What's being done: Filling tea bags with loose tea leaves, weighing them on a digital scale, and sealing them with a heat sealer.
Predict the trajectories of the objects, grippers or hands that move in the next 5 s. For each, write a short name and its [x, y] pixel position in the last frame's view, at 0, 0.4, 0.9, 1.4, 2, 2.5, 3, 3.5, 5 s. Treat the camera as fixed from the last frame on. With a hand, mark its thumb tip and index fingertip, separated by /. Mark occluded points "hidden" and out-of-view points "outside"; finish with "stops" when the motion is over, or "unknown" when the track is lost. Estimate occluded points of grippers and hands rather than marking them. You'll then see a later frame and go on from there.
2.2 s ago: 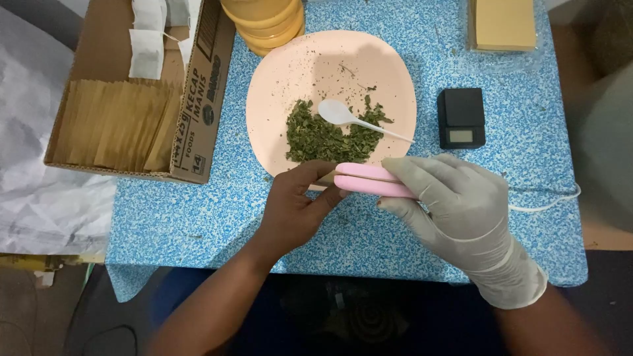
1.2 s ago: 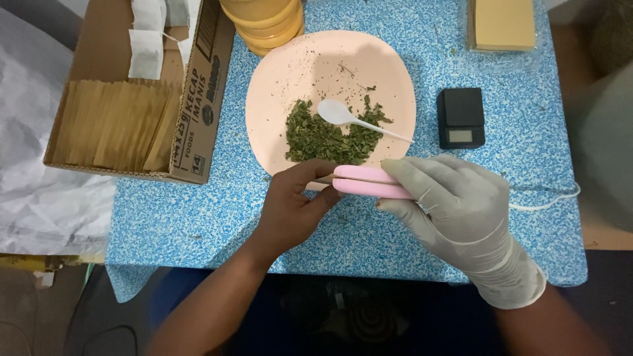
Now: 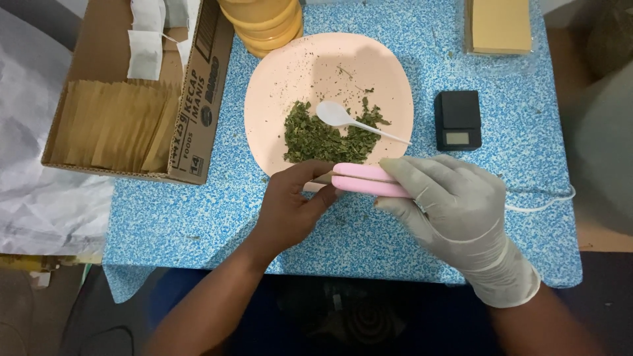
pink heat sealer: [381, 181] [385, 170] [383, 141] [375, 133] [374, 125] stops
brown paper pouch: [327, 178] [333, 168] [341, 147] [337, 142] [337, 136] stops
left hand: [342, 187]/[346, 172] [340, 178]/[342, 161] [324, 151]/[325, 139] [319, 143]/[324, 131] [313, 142]/[314, 129] stops
right hand: [373, 199]/[388, 163] [377, 183]/[389, 149] [372, 155]/[385, 118] [364, 143]/[376, 111] [366, 137]/[379, 102] stops

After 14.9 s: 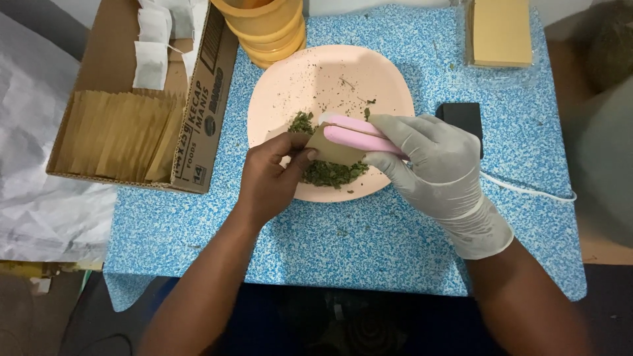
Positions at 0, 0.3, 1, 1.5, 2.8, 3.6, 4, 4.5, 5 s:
pink heat sealer: [372, 137] [372, 138] [374, 140] [544, 67] [527, 137] [527, 137] [527, 137] [527, 137] hidden
brown paper pouch: [336, 150] [336, 150] [338, 153] [341, 141] [348, 134] [344, 157] [338, 161] [205, 95] [26, 115]
left hand: [312, 154]/[314, 143] [314, 155]/[316, 143] [314, 155]/[316, 145] [315, 154]/[319, 138] [329, 155]/[330, 141] [306, 144]/[307, 112] [300, 147]/[306, 120] [156, 119]/[153, 88] [1, 137]/outside
right hand: [362, 150]/[376, 117] [363, 150]/[376, 118] [363, 157]/[377, 116] [524, 80]/[541, 98] [359, 159]/[363, 134] [369, 148]/[379, 118] [373, 146]/[379, 112] [382, 142]/[392, 104] [379, 139]/[376, 107]

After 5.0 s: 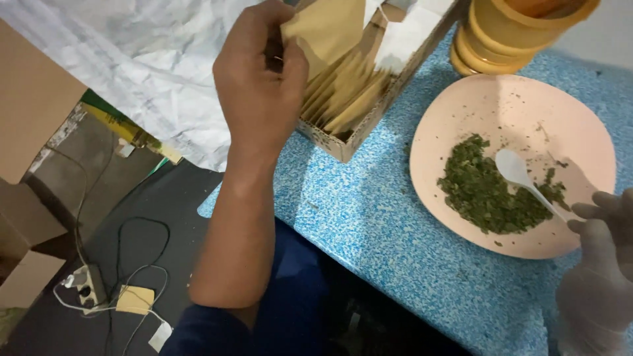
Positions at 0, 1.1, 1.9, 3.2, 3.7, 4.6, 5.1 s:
brown paper pouch: [326, 32] [324, 61] hidden hidden hidden hidden hidden
left hand: [292, 41]/[291, 17] [293, 87]/[301, 65] [367, 91]/[358, 45] [376, 101]/[357, 46] [376, 101]/[356, 47] [377, 101]/[354, 44] [394, 94]/[368, 31]
right hand: [598, 221]/[625, 189] [578, 212]/[589, 195] [580, 218]/[605, 190] [579, 219]/[606, 189] [580, 221]/[610, 191] [579, 221]/[607, 191] [586, 219]/[621, 190]

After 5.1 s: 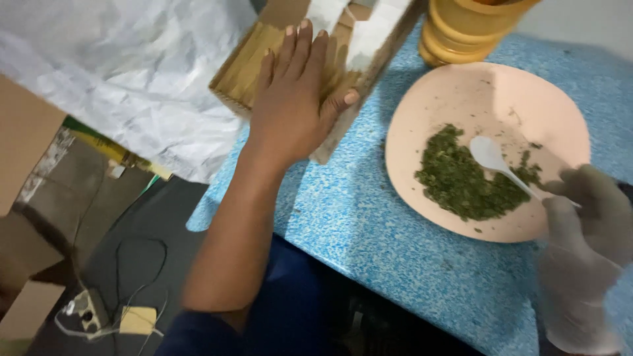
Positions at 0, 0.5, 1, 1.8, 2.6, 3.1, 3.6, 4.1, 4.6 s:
left hand: [355, 93]/[325, 34] [462, 169]/[457, 104] [460, 175]/[458, 117] [458, 176]/[459, 126] [361, 11]/outside unknown
right hand: [558, 198]/[587, 167] [568, 195]/[598, 168] [572, 192]/[606, 164] [569, 192]/[598, 165] [567, 202]/[577, 177] [546, 210]/[564, 186] unknown

